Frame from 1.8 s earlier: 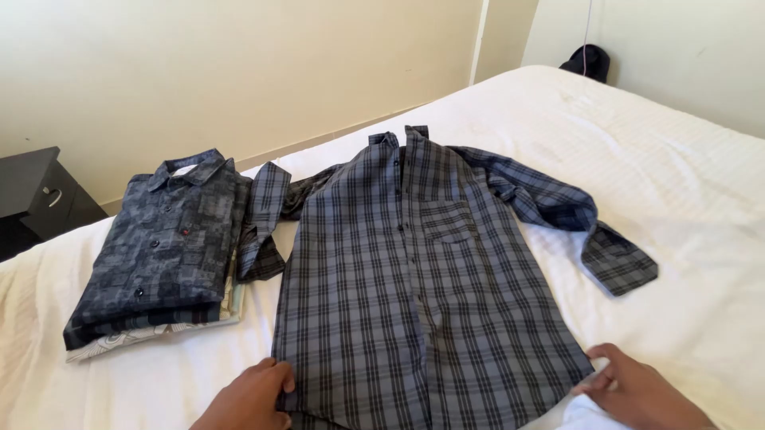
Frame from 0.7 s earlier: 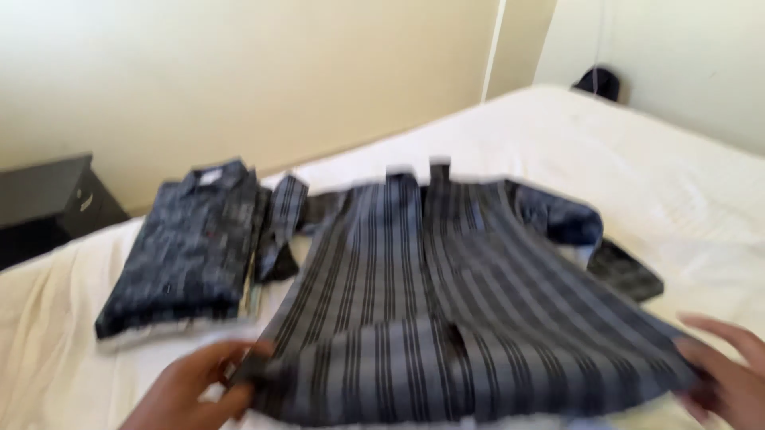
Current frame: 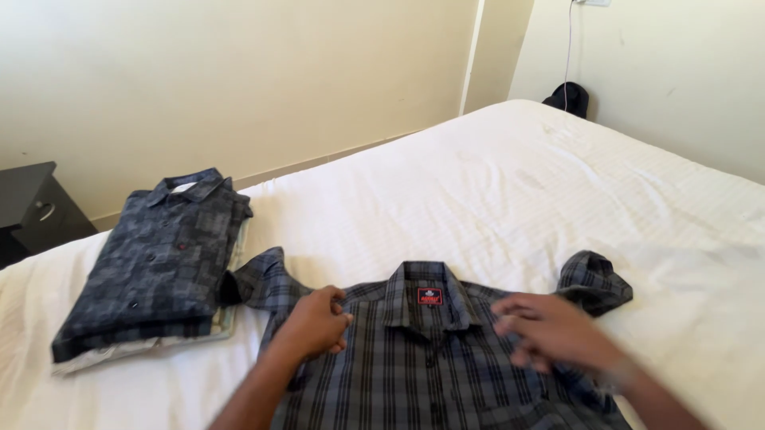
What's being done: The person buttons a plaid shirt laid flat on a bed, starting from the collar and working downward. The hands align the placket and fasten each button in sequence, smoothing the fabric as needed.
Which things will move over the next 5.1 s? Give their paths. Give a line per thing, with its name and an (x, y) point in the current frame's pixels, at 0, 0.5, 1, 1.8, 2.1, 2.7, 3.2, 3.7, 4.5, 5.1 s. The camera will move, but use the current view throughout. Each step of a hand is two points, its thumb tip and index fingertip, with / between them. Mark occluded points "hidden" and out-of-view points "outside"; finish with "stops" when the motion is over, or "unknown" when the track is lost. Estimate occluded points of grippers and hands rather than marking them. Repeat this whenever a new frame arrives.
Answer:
grey plaid shirt: (440, 373) (423, 340) (418, 338) (411, 339) (412, 331) (411, 337) (415, 329) (408, 323) (408, 333) (408, 331)
left hand: (351, 319)/(344, 300) (265, 283)/(251, 279) (286, 302)/(277, 293) (387, 297)/(381, 301) (389, 282)/(390, 288) (401, 299)/(396, 306) (396, 293)/(391, 300) (397, 286)/(397, 296) (406, 294)/(406, 306) (402, 293)/(399, 303)
right hand: (509, 318)/(507, 311) (514, 262)/(512, 257) (492, 279)/(492, 272) (438, 302)/(437, 309) (436, 295)/(433, 304) (427, 303)/(421, 311) (433, 286)/(435, 288) (419, 295)/(417, 297) (428, 296)/(417, 305) (419, 302)/(414, 310)

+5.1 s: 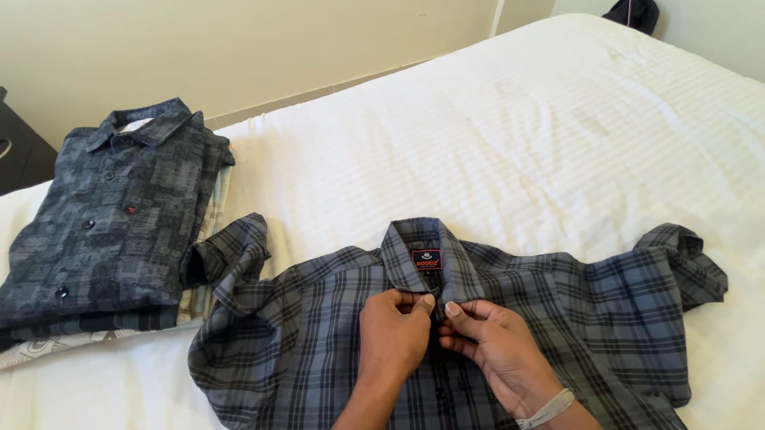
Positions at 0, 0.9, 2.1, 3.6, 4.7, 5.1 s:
grey plaid shirt: (435, 351) (437, 353) (437, 323) (450, 319) (436, 329) (432, 341)
left hand: (429, 297)/(423, 307) (433, 302)/(427, 312) (429, 313)/(433, 306) (426, 283)/(419, 279) (429, 275)/(418, 276) (398, 348)/(402, 347)
right hand: (451, 308)/(442, 316) (451, 309)/(440, 315) (445, 310)/(436, 324) (433, 347)/(445, 322) (447, 355)/(444, 335) (452, 335)/(457, 333)

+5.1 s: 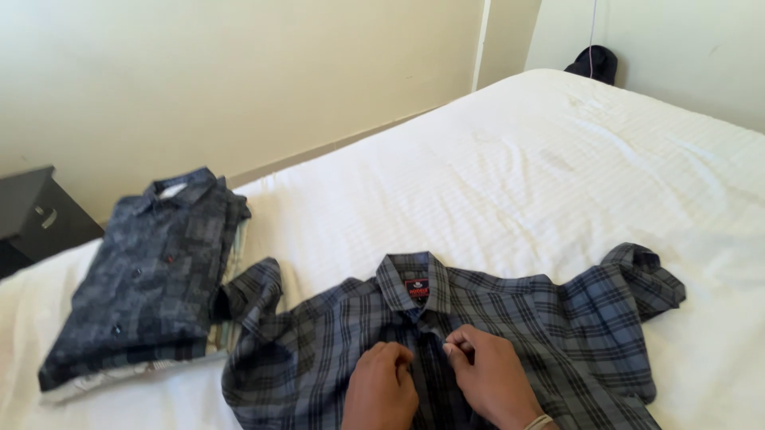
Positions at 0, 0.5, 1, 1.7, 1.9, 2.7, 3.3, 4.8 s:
left hand: (403, 361)/(407, 361) (432, 344)/(425, 352) (433, 351)/(427, 356) (436, 345)/(434, 358) (435, 345)/(431, 356) stops
right hand: (449, 346)/(454, 344) (450, 351)/(453, 338) (449, 353)/(449, 348) (450, 349)/(448, 349) (451, 348)/(449, 349) (449, 344)/(444, 351) (454, 343)/(450, 353) (440, 349)/(440, 351)

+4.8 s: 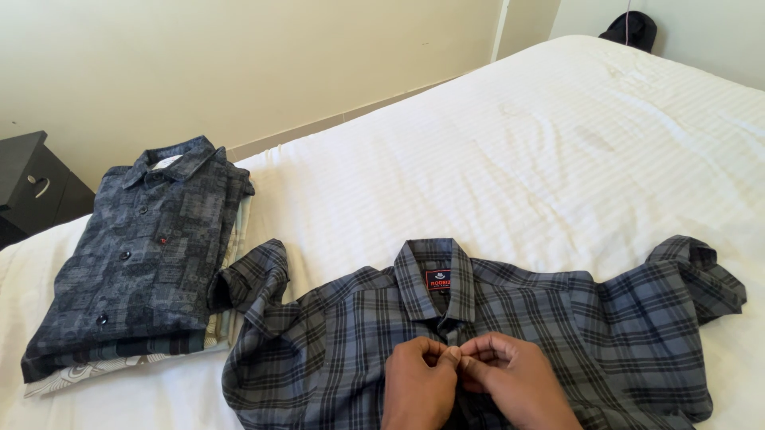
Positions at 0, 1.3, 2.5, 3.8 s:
left hand: (453, 347)/(449, 359) (446, 351)/(445, 366) (380, 279)/(383, 267) (423, 349)/(440, 323)
right hand: (459, 354)/(458, 356) (461, 361)/(462, 368) (443, 408)/(442, 362) (450, 367)/(450, 322)

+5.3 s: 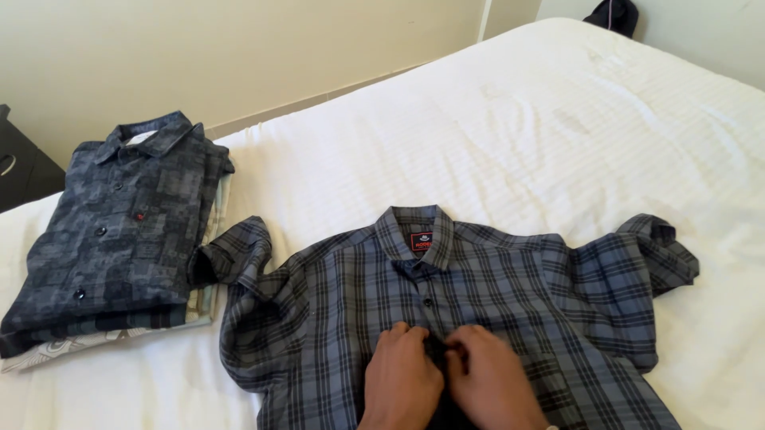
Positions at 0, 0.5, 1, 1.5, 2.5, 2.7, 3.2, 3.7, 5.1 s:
left hand: (422, 357)/(422, 339) (434, 339)/(427, 348) (430, 338)/(429, 348) (431, 337)/(430, 349) (428, 343)/(424, 349) (436, 347)/(428, 354) (427, 342)/(426, 355) (433, 344)/(428, 354) (414, 342)/(410, 343)
right hand: (447, 360)/(451, 343) (462, 345)/(455, 347) (455, 348)/(449, 348) (451, 347)/(445, 348) (445, 350)/(444, 353) (444, 351)/(445, 353) (445, 353)/(445, 355) (444, 348)/(444, 352) (479, 336)/(475, 343)

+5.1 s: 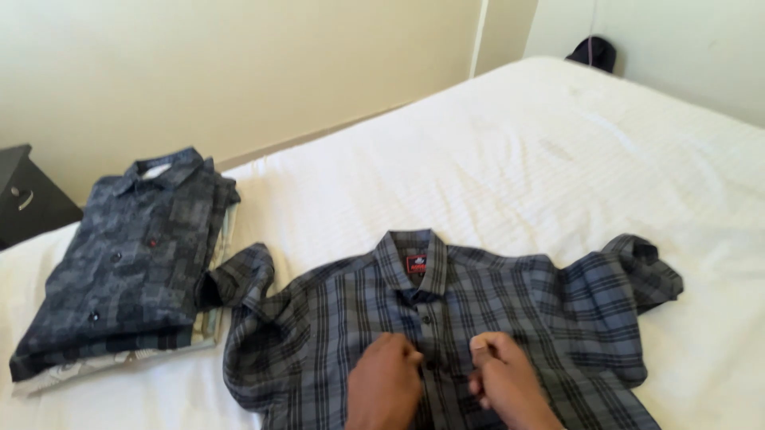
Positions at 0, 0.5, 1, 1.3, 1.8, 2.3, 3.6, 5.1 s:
grey plaid shirt: (433, 342) (436, 322) (428, 308) (427, 323) (434, 341) (434, 341) (434, 341) (438, 353)
left hand: (409, 352)/(405, 353) (345, 262)/(328, 252) (415, 258)/(406, 238) (411, 271)/(408, 263) (398, 353)/(378, 312) (395, 325)/(365, 290) outside/(375, 381) (434, 394)/(429, 397)
right hand: (470, 347)/(467, 354) (464, 245)/(469, 222) (432, 278)/(435, 258) (405, 349)/(419, 310) (438, 397)/(445, 355) (439, 300)/(429, 287) (466, 406)/(465, 358) (459, 398)/(458, 409)

